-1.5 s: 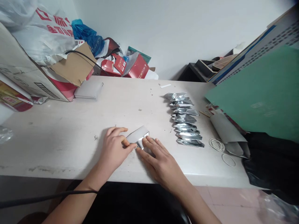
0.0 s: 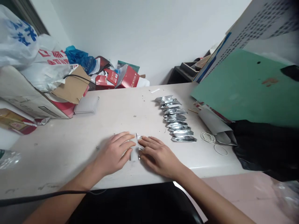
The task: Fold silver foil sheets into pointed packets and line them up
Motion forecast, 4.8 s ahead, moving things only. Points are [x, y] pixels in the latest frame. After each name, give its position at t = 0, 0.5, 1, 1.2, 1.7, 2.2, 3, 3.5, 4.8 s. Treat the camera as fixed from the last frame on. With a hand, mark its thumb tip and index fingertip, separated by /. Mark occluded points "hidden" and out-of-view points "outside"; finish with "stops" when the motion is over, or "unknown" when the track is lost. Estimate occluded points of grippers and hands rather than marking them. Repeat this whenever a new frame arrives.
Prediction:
silver foil sheet: [135, 147] [137, 150] [139, 169] [139, 169] [135, 151] [136, 148] stops
left hand: [130, 148]/[136, 144] [131, 159]/[136, 156] [133, 184]/[139, 174] [133, 183]/[139, 177] [131, 160]/[135, 161] [129, 155]/[132, 157] [127, 150]/[128, 155] [126, 150]/[128, 154] [121, 158]/[129, 158]
right hand: [143, 156]/[139, 154] [145, 164]/[139, 158] [147, 182]/[140, 176] [152, 179]/[143, 177] [146, 158]/[142, 156] [146, 154]/[143, 155] [145, 149]/[143, 152] [145, 148]/[144, 152] [152, 162]/[143, 156]

